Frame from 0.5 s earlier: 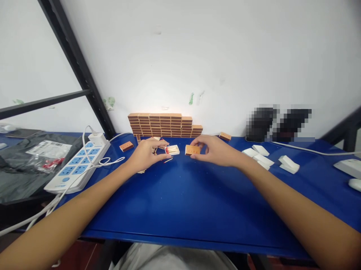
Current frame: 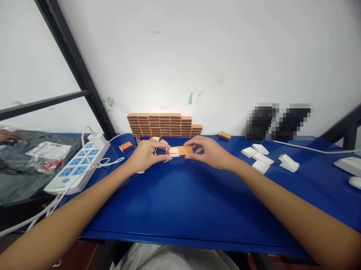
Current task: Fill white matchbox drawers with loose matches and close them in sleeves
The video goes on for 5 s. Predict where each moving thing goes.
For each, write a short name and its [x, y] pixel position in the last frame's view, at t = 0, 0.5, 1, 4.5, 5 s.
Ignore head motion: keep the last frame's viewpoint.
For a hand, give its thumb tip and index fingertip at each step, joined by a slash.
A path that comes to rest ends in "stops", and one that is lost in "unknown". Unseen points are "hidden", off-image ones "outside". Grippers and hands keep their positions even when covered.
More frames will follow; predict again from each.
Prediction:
orange matchbox sleeve: [186, 151] [182, 153] [176, 160] [196, 124] [196, 124]
white matchbox drawer: [249, 152] [249, 152] [249, 152] [218, 147] [204, 157]
left hand: [172, 159]/[171, 149] [174, 163]/[173, 152] [176, 174]/[176, 151] unknown
right hand: [185, 157]/[183, 148] [182, 159]/[180, 150] [178, 167]/[173, 157] [220, 148]/[220, 150] [212, 152]/[210, 154]

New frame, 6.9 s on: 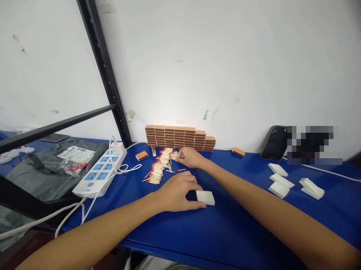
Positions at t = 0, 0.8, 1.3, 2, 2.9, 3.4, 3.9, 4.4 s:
white matchbox drawer: [205, 197] [202, 187] [201, 184] [204, 193] [199, 183] stops
bunch of red-tipped matches: [175, 156] [205, 177] [201, 183] hidden hidden hidden hidden hidden
bunch of red-tipped matches: hidden hidden hidden [186, 165] [199, 182] [199, 184] stops
left hand: [207, 211]/[205, 195] [202, 196]/[197, 185] [201, 193]/[197, 182] [204, 203]/[198, 191] [199, 193]/[193, 181] stops
right hand: [176, 160]/[180, 161] [210, 178]/[211, 181] [209, 187]/[206, 190] [192, 168]/[192, 166] [204, 180]/[206, 185] stops

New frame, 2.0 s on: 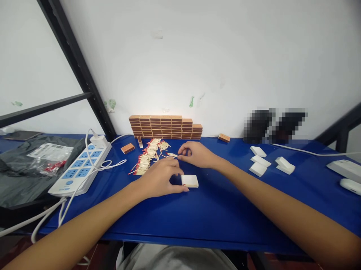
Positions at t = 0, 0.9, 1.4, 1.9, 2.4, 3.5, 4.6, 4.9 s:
white matchbox drawer: [190, 181] [185, 172] [186, 173] stops
bunch of red-tipped matches: [173, 155] [186, 170] [186, 173] [186, 173] [187, 173] hidden hidden hidden
left hand: [189, 190]/[184, 179] [185, 181]/[179, 170] [185, 181]/[179, 172] stops
right hand: [179, 158]/[180, 156] [190, 169]/[193, 172] [190, 170]/[191, 174] [190, 170]/[191, 174] [192, 170]/[193, 173] [187, 171]/[186, 174] [192, 165]/[195, 167] [187, 171]/[189, 174]

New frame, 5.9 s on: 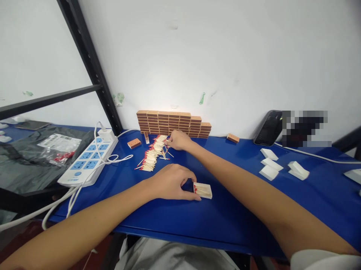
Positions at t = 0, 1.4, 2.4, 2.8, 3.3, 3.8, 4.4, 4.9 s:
white matchbox drawer: [202, 191] [193, 172] [193, 173] [193, 173] [194, 174] [196, 181] [192, 170] [192, 171]
bunch of red-tipped matches: [168, 142] [194, 170] [195, 172] hidden hidden hidden hidden hidden
bunch of red-tipped matches: hidden [183, 154] [183, 154] [183, 154] [183, 154] [181, 155] [194, 164] [193, 168]
left hand: [202, 201]/[196, 185] [193, 179]/[186, 170] [194, 180]/[184, 172] [194, 180]/[184, 174] [193, 181]/[186, 172] [196, 189]/[189, 178] [193, 178]/[185, 168] [193, 179]/[185, 170]
right hand: [166, 143]/[171, 143] [200, 171]/[200, 173] [196, 168]/[196, 171] [195, 172]/[192, 176] [193, 168]/[192, 169] [182, 155]/[184, 156] [197, 164]/[200, 168] [199, 168]/[200, 171]

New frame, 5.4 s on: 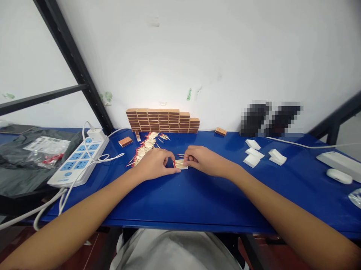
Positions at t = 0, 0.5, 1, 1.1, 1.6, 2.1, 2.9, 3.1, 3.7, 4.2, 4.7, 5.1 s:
left hand: [181, 172]/[174, 165] [180, 171]/[176, 164] [181, 173]/[180, 166] [182, 173]/[180, 168] [181, 171]/[181, 169] [179, 168]/[179, 164] [180, 170]/[174, 163] [179, 169]/[172, 163] [180, 174]/[171, 169] [180, 174]/[172, 170] [178, 174]/[174, 169] [180, 177]/[176, 170]
right hand: [187, 162]/[187, 164] [188, 162]/[189, 163] [188, 163]/[188, 165] [188, 164]/[189, 166] [190, 162]/[193, 164] [187, 161]/[189, 164] [186, 154]/[188, 157] [183, 161]/[183, 164] [179, 169]/[175, 169] [182, 167]/[178, 171] [181, 170]/[175, 173] [181, 160]/[181, 160]

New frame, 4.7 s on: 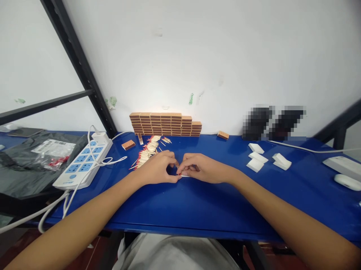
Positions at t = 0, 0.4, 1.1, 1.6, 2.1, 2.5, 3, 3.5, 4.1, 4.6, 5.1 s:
white matchbox drawer: [184, 173] [186, 173] [192, 184] [185, 172] stops
bunch of red-tipped matches: [166, 140] [166, 140] [163, 141] [180, 151] [184, 168] [186, 167] [185, 168] [187, 168] hidden hidden hidden
left hand: [180, 178]/[177, 173] [183, 181]/[179, 174] [188, 193]/[185, 182] [183, 179]/[179, 172] [181, 176]/[178, 170] [182, 174]/[182, 168] [181, 172]/[181, 171] [181, 170]/[183, 171] [183, 175]/[181, 163] [184, 176]/[181, 169] [183, 177]/[181, 170]
right hand: [184, 173]/[178, 176] [184, 164]/[183, 164] [161, 142]/[167, 143] [179, 152]/[184, 156] [186, 168]/[187, 169] [191, 170]/[194, 168] [189, 168]/[191, 171] [191, 169]/[196, 171] [187, 166]/[191, 168] [189, 167]/[188, 169] [187, 166]/[187, 168]

